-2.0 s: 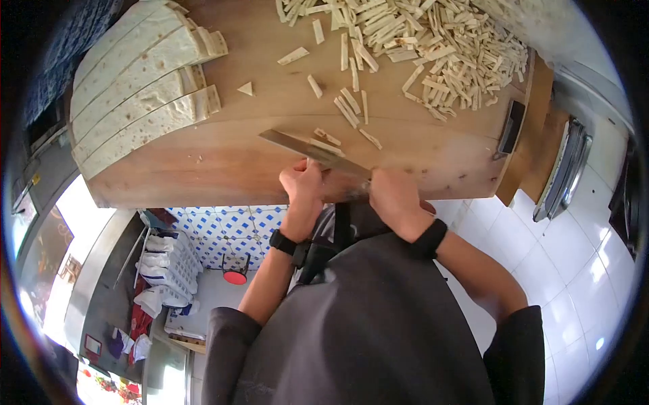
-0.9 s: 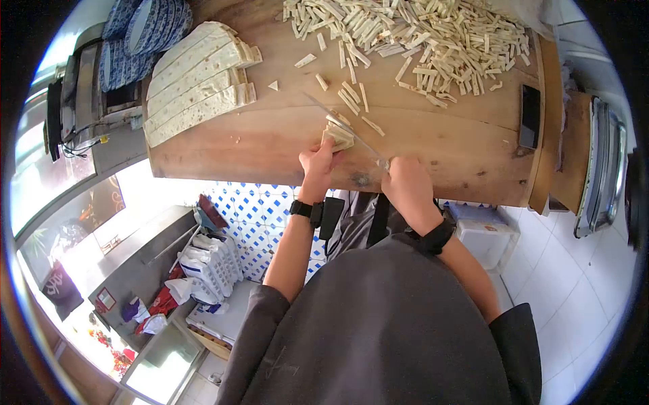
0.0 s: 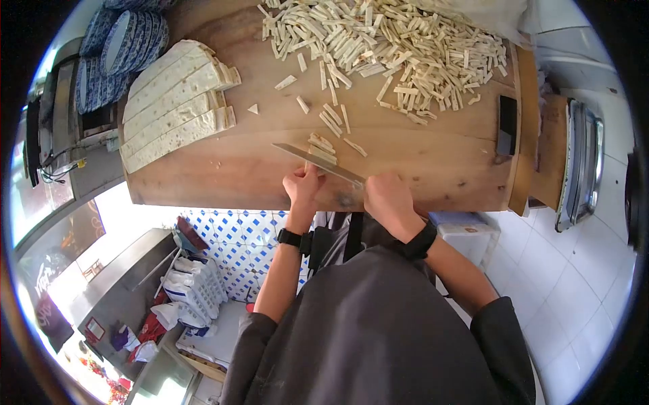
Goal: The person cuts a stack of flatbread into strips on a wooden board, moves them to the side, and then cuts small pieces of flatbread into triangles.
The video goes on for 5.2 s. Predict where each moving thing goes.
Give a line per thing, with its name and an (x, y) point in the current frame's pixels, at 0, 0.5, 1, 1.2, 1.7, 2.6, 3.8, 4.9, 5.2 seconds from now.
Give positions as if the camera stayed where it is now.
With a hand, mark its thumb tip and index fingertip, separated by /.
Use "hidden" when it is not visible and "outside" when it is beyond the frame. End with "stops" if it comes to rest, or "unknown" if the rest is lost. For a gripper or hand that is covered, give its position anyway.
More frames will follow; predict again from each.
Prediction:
kitchen knife: (330, 167) (309, 158) (354, 133) (355, 137) (341, 154) (338, 179) (323, 169) (291, 155) (285, 157)
small bunch of flatbread strips: (322, 148) (322, 148) (351, 115) stops
left hand: (314, 158)/(319, 170) (313, 160)/(318, 171) (313, 162)/(317, 169) (311, 160)/(315, 166) (312, 161)/(316, 168) (312, 158)/(318, 168) (313, 162)/(314, 167) (313, 170)/(310, 171) (311, 175)/(312, 173)
right hand: (371, 191)/(376, 194) (348, 178)/(349, 179) (385, 171)/(392, 170) (382, 174)/(389, 173) (359, 182)/(383, 187) (367, 196)/(402, 213) (349, 184)/(390, 201) (307, 169)/(345, 179) (299, 173)/(337, 180)

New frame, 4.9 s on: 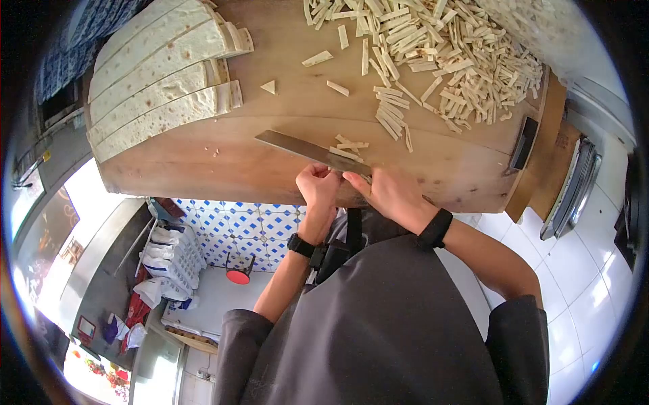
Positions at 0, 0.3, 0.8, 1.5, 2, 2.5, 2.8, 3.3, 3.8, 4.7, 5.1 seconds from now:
kitchen knife: (320, 154) (313, 155) (342, 163) (382, 174) (389, 200) (377, 205) (376, 201) (378, 199) (371, 193) (347, 174) (322, 161)
small triangular flatbread stack: hidden hidden (333, 159) (342, 158) (344, 163) (343, 169) (341, 165) (341, 167) (340, 165) hidden hidden
right hand: (345, 178)/(379, 186) (334, 181)/(369, 185) (392, 196)/(412, 197) (412, 187)/(422, 193) (412, 218)/(428, 220) (409, 227)/(428, 225) (410, 222)/(429, 222) (407, 217)/(432, 223) (402, 214)/(432, 223) (371, 196)/(404, 204) (347, 186)/(383, 194)

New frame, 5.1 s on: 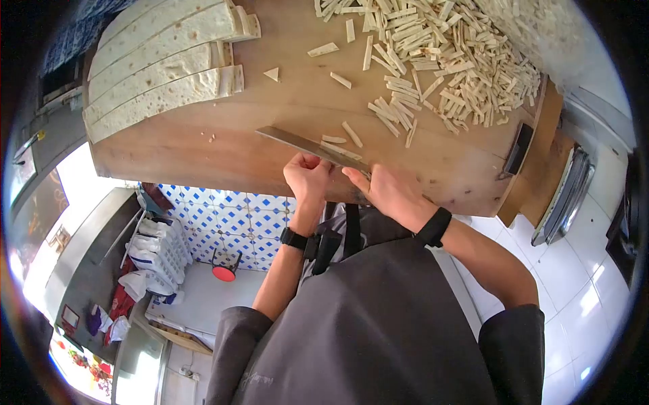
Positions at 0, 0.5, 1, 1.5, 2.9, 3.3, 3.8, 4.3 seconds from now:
kitchen knife: (320, 151) (332, 156) (348, 156) (346, 152) (393, 129) (395, 178) (390, 176) (379, 166)
small triangular flatbread stack: hidden (325, 154) (325, 154) (311, 163) stops
small triangular flatbread piece: hidden hidden (370, 184) (363, 179) (360, 167) (369, 158) (367, 158) (365, 154)
left hand: (328, 156)/(323, 162) (325, 159)/(322, 157) (324, 157)/(313, 159) (363, 195)/(363, 186) (361, 184)/(363, 174) (374, 170)/(372, 167) (369, 174)/(369, 166) (363, 175)/(366, 160)
right hand: (345, 177)/(380, 188) (339, 165)/(372, 175) (382, 178)/(403, 189) (372, 180)/(394, 183) (413, 157)/(426, 165) (407, 195)/(422, 200) (408, 195)/(424, 200) (408, 184)/(424, 187)

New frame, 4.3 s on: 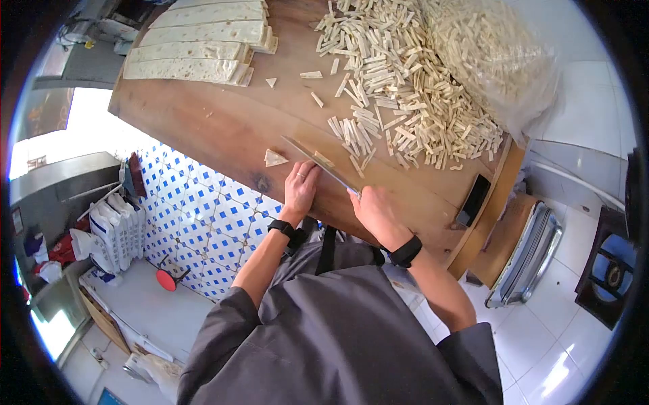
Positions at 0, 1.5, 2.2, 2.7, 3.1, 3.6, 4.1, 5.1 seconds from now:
kitchen knife: (328, 170) (345, 144) (333, 179) (313, 160) (302, 144) (350, 147) (344, 169) (322, 173)
small triangular flatbread stack: (274, 159) (274, 159) (274, 159) (274, 159) (274, 159) (274, 156) (267, 146) (267, 144)
left hand: (314, 181)/(319, 166) (312, 173)/(320, 164) (310, 174)/(314, 166) (308, 177)/(315, 165) (310, 176)/(314, 165) (299, 169)/(299, 149) (260, 153)/(260, 143) (274, 158)/(268, 139)
right hand: (349, 191)/(365, 202) (357, 174)/(372, 196) (336, 193)/(353, 210) (330, 192)/(341, 204) (318, 169)/(331, 180) (361, 182)/(370, 203) (355, 198)/(366, 215) (337, 201)/(352, 219)

